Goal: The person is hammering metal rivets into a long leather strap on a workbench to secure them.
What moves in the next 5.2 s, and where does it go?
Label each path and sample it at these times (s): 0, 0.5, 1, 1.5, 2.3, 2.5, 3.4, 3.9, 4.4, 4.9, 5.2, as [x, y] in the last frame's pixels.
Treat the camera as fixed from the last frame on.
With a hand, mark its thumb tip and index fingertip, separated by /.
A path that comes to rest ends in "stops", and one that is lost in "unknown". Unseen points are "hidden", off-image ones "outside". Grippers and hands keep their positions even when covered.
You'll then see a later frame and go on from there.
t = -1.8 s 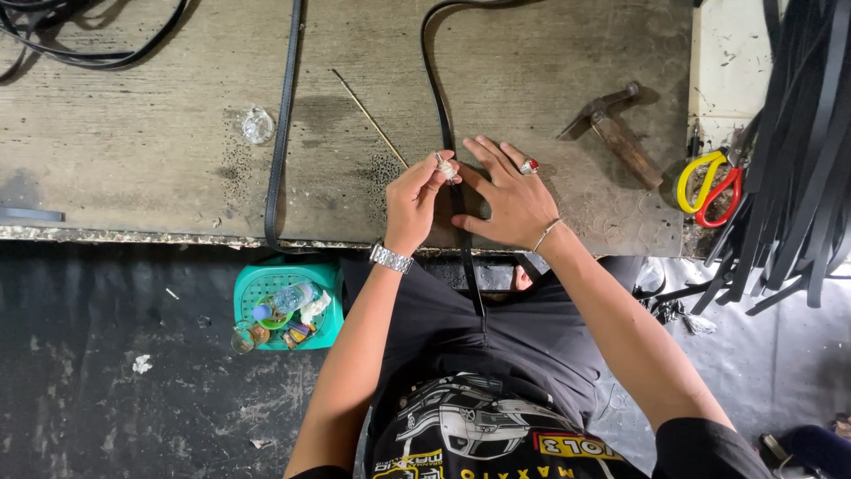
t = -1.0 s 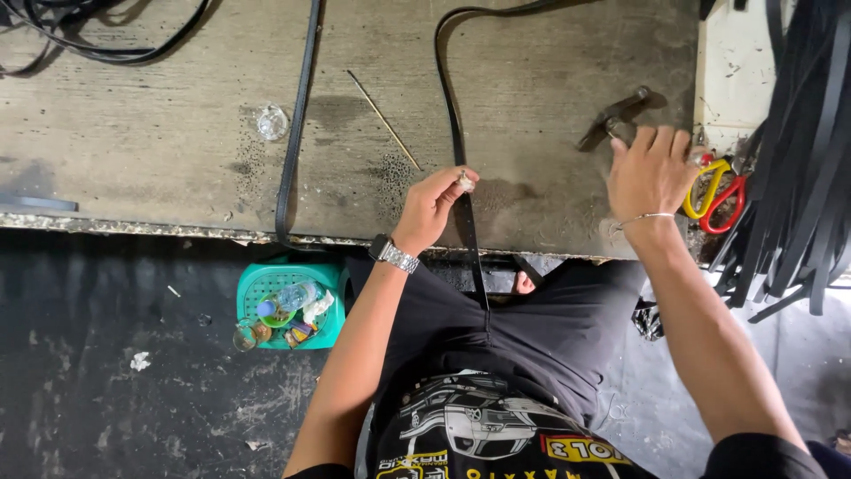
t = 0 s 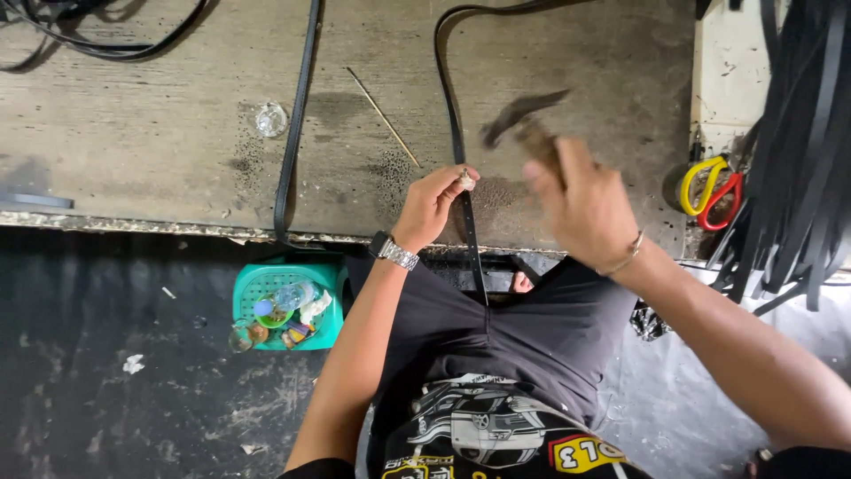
wooden-handled hammer: [537, 141] [604, 127] [604, 127] [604, 127] [606, 122] [573, 129] [587, 103] [595, 116] stops
small metal punch with white wrapping: [465, 180] [464, 176] [445, 158] [449, 158] [461, 166] [462, 168] [466, 169] [459, 170] [444, 142] stops
left hand: [464, 180]/[477, 176] [466, 182]/[472, 169] [442, 160]/[446, 147] [450, 161]/[450, 146] [469, 171]/[473, 156] [471, 172]/[471, 159] [470, 176]/[470, 162] [458, 170]/[460, 168] [448, 145]/[450, 131] stops
right hand: [524, 168]/[542, 158] [495, 178]/[483, 141] [459, 206]/[464, 159] [457, 207]/[463, 159] [598, 139]/[629, 132] [563, 145]/[582, 147] [580, 124]/[605, 106] [455, 196]/[454, 152] stops

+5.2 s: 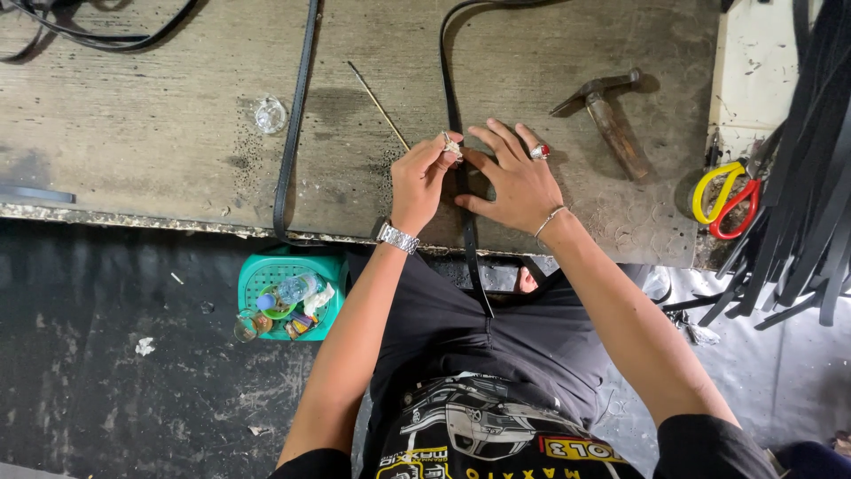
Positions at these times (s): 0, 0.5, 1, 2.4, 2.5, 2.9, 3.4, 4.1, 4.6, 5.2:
wooden-handled hammer: [609, 122] [609, 122] [609, 122] [585, 107] [593, 123] stops
small metal punch with white wrapping: [452, 146] [453, 146] [461, 152] [463, 152] [461, 151] [392, 184] [407, 205] [363, 145] [363, 154] [363, 154]
long black leather strap: [444, 45] [444, 45] [443, 47] [445, 51] [445, 49] [438, 55] [438, 55] [438, 55] [424, 59] [407, 69]
left hand: [456, 152]/[458, 136] [456, 152]/[457, 135] [467, 159]/[468, 143] [466, 161]/[464, 142] [465, 160]/[462, 141] [388, 179]/[404, 191] [414, 206]/[429, 218] [382, 174]/[380, 178] [469, 263]/[451, 289] [416, 255]/[411, 281]
right hand: [453, 201]/[461, 149] [454, 200]/[464, 150] [586, 142]/[625, 112] [554, 152]/[563, 113] [484, 182]/[483, 138] [459, 188]/[461, 151] [486, 182]/[483, 150] [482, 187]/[481, 154] [480, 187]/[476, 154] [425, 223]/[416, 179]

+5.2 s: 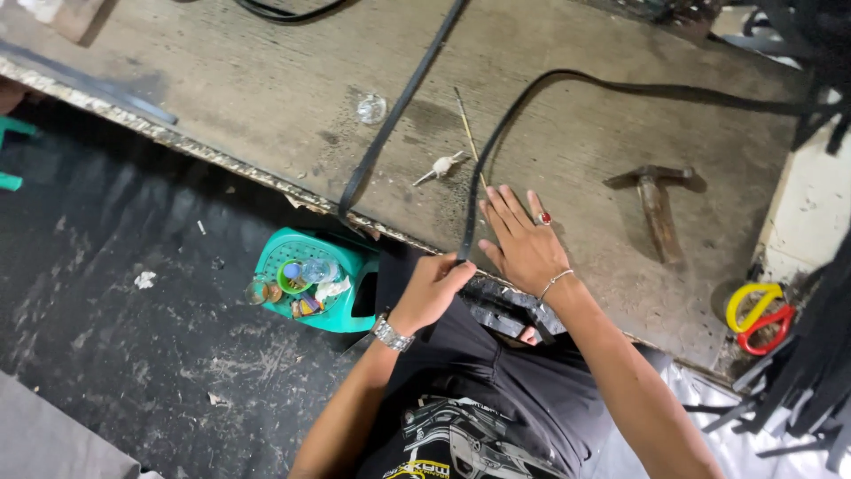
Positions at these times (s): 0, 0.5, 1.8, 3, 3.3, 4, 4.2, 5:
long black leather strap: [516, 106] [498, 127] [498, 124] [529, 115] [566, 148] [583, 160] [578, 161] [534, 144]
left hand: [468, 267]/[455, 289] [465, 266]/[467, 296] [464, 269]/[461, 296] [466, 294]/[478, 315] [485, 294]/[498, 301] [563, 196]/[597, 199] [566, 215]/[584, 208] [522, 234]/[507, 243]
right hand: [478, 244]/[483, 203] [480, 239]/[479, 203] [481, 269]/[471, 242] [506, 252]/[472, 242] [569, 223]/[551, 201] [563, 314]/[543, 267] [561, 304]/[542, 267] [533, 230]/[516, 214]

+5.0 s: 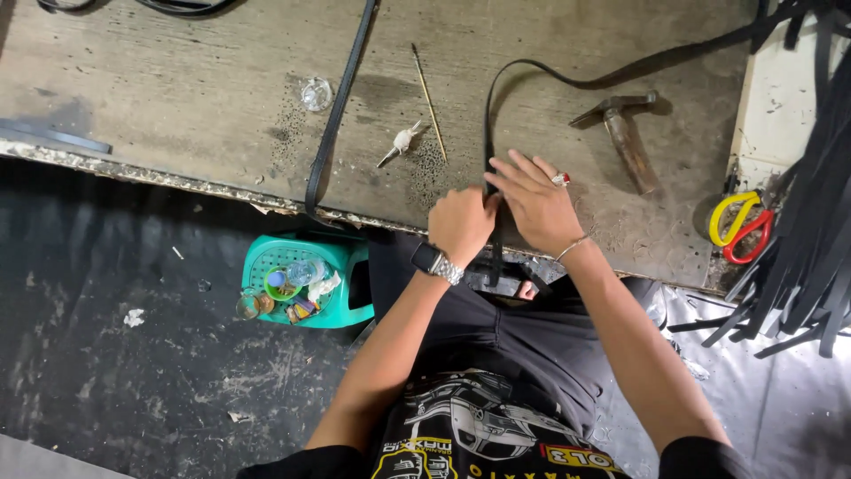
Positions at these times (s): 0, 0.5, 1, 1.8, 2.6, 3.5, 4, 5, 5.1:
wooden-handled hammer: [625, 138] [625, 138] [625, 138] [625, 138] [625, 138] [625, 138] [624, 138] [595, 146] [603, 134]
small metal punch with white wrapping: [402, 140] [409, 137] [448, 139] [476, 154] [479, 157] [483, 162] [486, 168] stops
long black leather strap: [489, 101] [493, 84] [493, 84] [493, 84] [493, 84] [493, 84] [498, 80] [494, 85] [493, 85]
left hand: [495, 197]/[483, 209] [416, 150]/[403, 131] [457, 143]/[451, 130] [475, 156]/[482, 140] [476, 155]/[486, 142] [487, 165]/[494, 150] [489, 169]/[496, 161] [494, 175]/[496, 161] [494, 175]/[495, 161]
right hand: [506, 191]/[485, 178] [483, 208]/[483, 162] [473, 206]/[483, 158] [474, 206]/[487, 163] [476, 204]/[489, 161] [474, 204]/[489, 162] [611, 154]/[643, 144] [577, 166]/[599, 166] [590, 152]/[618, 146]

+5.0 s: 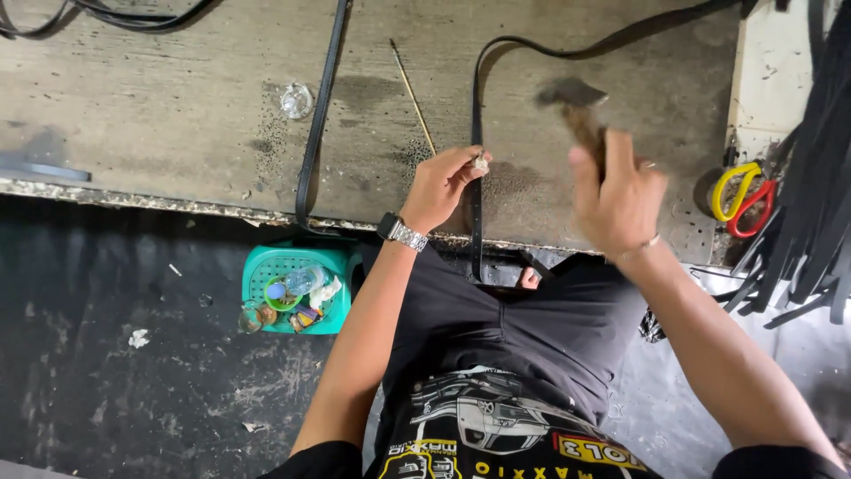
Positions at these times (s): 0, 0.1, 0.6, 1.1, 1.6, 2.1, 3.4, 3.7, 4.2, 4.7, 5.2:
small metal punch with white wrapping: [480, 162] [479, 164] [411, 133] [401, 149] stops
long black leather strap: [477, 75] [476, 75] [473, 75] [473, 75] [477, 78] [535, 110] outside hidden hidden hidden hidden
left hand: [486, 169]/[486, 154] [485, 169]/[485, 154] [412, 138]/[416, 125] [432, 167]/[430, 163] [480, 225]/[465, 215] [501, 206]/[513, 207] outside outside [515, 183]/[527, 183] [572, 190]/[576, 190] [561, 198]/[563, 195]
right hand: [570, 153]/[592, 150] [582, 136]/[611, 128] [466, 194]/[473, 148] [467, 192]/[476, 154] [517, 230]/[508, 225] [555, 213]/[541, 235] outside outside [612, 194]/[609, 184] [681, 217]/[688, 205] [648, 209]/[649, 197]

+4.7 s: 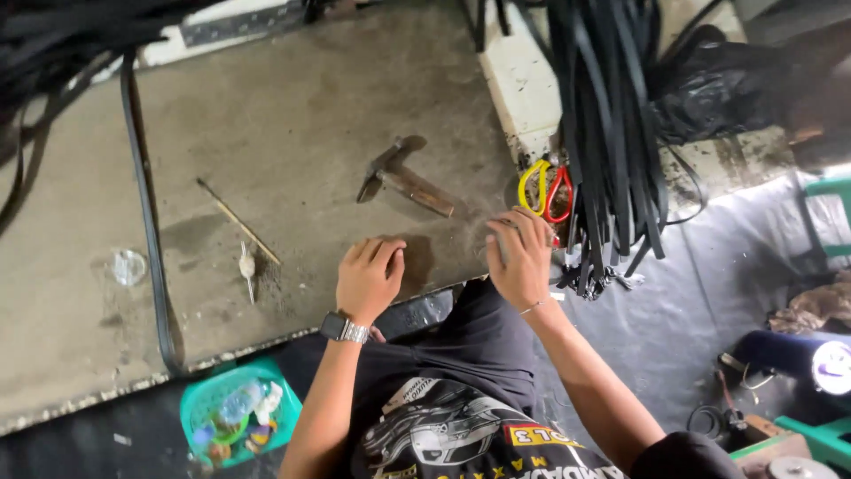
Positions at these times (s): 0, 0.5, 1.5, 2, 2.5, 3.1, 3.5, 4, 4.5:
long black leather strap: hidden hidden hidden hidden hidden hidden [580, 132] [489, 130] [437, 156]
left hand: [399, 247]/[403, 245] [399, 252]/[399, 250] [399, 257]/[400, 248] [398, 267]/[398, 256] [399, 265]/[400, 251] [399, 257]/[402, 250] [400, 257]/[403, 251] [401, 260]/[404, 253] [401, 295]/[410, 292]
right hand: [491, 234]/[489, 224] [465, 237]/[460, 228] [466, 240]/[460, 234] [464, 243]/[459, 235] [466, 245]/[461, 234] [560, 181]/[580, 173] [564, 165]/[566, 175] [472, 248]/[461, 253] [410, 304]/[425, 329]

